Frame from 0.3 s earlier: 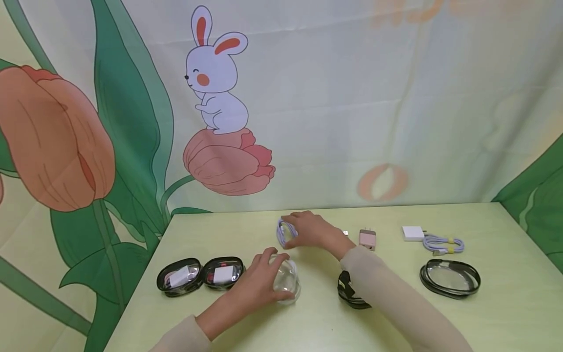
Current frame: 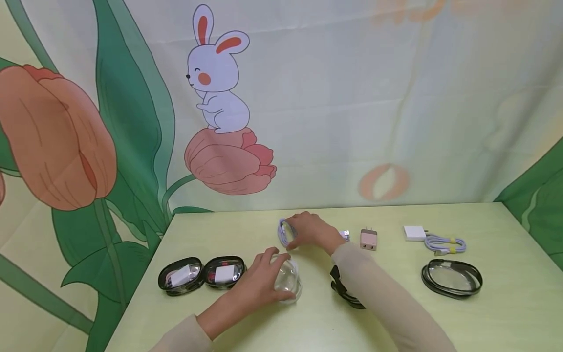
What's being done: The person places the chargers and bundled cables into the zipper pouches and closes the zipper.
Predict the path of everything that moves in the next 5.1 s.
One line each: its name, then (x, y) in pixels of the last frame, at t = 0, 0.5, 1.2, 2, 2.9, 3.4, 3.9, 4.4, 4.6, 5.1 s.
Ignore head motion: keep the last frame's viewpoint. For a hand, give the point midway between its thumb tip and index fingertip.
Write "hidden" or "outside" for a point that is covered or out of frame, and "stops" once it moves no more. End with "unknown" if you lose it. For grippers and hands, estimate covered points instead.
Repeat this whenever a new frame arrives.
clear zipper pouch with white trim: (285, 281) (283, 281) (282, 279) (282, 271) (280, 268) (280, 267) (275, 270) stops
coiled lavender cable with yellow ties: (285, 233) (273, 237) (274, 236) (278, 225) (285, 241) (284, 260) (284, 267) (280, 265) (275, 267) (277, 270)
left hand: (285, 265) (283, 265) (283, 265) (279, 255) (278, 251) (277, 251) (271, 255) stops
right hand: (279, 228) (267, 230) (273, 229) (274, 221) (281, 237) (284, 256) (286, 257) (276, 259) (275, 259) (279, 262)

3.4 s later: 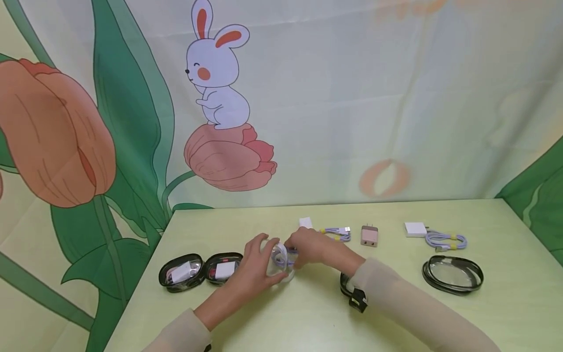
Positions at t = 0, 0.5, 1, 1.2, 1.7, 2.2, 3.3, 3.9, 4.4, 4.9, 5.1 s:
coiled lavender cable with yellow ties: (285, 257) (285, 264) (280, 261) (276, 264) (278, 267) (277, 268) (284, 267) stops
right hand: (285, 252) (286, 254) (276, 255) (276, 256) (280, 259) (278, 255) (296, 216) (293, 222) stops

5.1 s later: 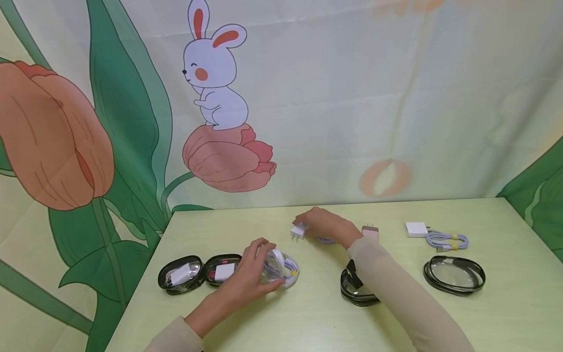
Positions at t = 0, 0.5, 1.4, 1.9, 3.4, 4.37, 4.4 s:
small white charger plug: (299, 230) (299, 231) (299, 230) (296, 226) (288, 247) (275, 260) (275, 260)
right hand: (291, 224) (288, 225) (290, 224) (287, 223) (283, 243) (274, 253) (274, 253)

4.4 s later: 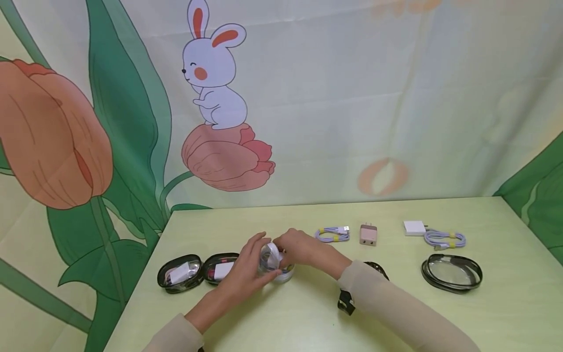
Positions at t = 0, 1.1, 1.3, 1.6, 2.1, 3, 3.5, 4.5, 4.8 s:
left hand: (270, 247) (276, 247) (279, 251) (278, 260) (272, 258) (270, 256) (270, 257) (275, 253) (276, 253)
right hand: (273, 252) (282, 239) (286, 238) (288, 235) (285, 238) (284, 241) (284, 240) (286, 241) (292, 249)

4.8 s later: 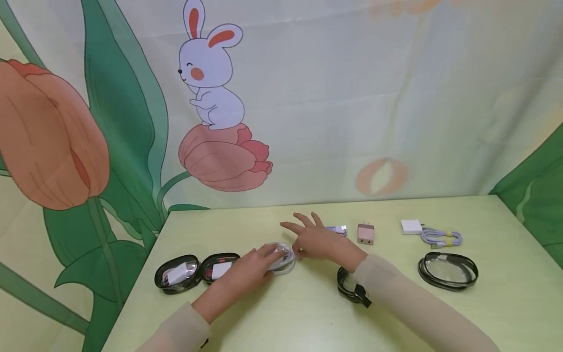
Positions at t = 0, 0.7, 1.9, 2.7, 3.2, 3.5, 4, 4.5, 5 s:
right hand: (291, 249) (288, 251) (284, 252) (285, 257) (282, 259) (282, 251) (285, 254) (284, 260) (287, 252)

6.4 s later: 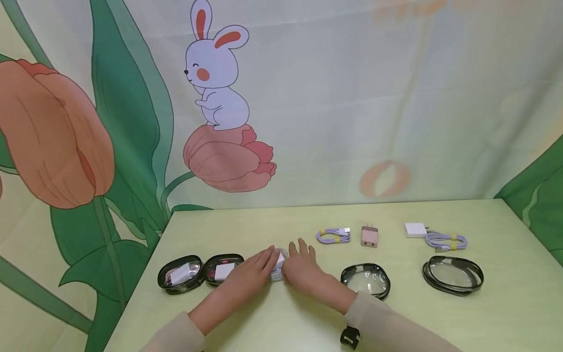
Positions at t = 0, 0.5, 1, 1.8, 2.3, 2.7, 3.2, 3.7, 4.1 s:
clear zipper pouch with black trim: (365, 282) (365, 282) (365, 282) (365, 282) (365, 282) (368, 286) (352, 283) (348, 285) (345, 284)
left hand: (267, 252) (266, 251) (271, 256) (303, 263) (327, 273) (338, 279) (333, 281) (338, 283) (337, 278)
right hand: (282, 265) (279, 265) (300, 253) (331, 244) (338, 240) (341, 238) stops

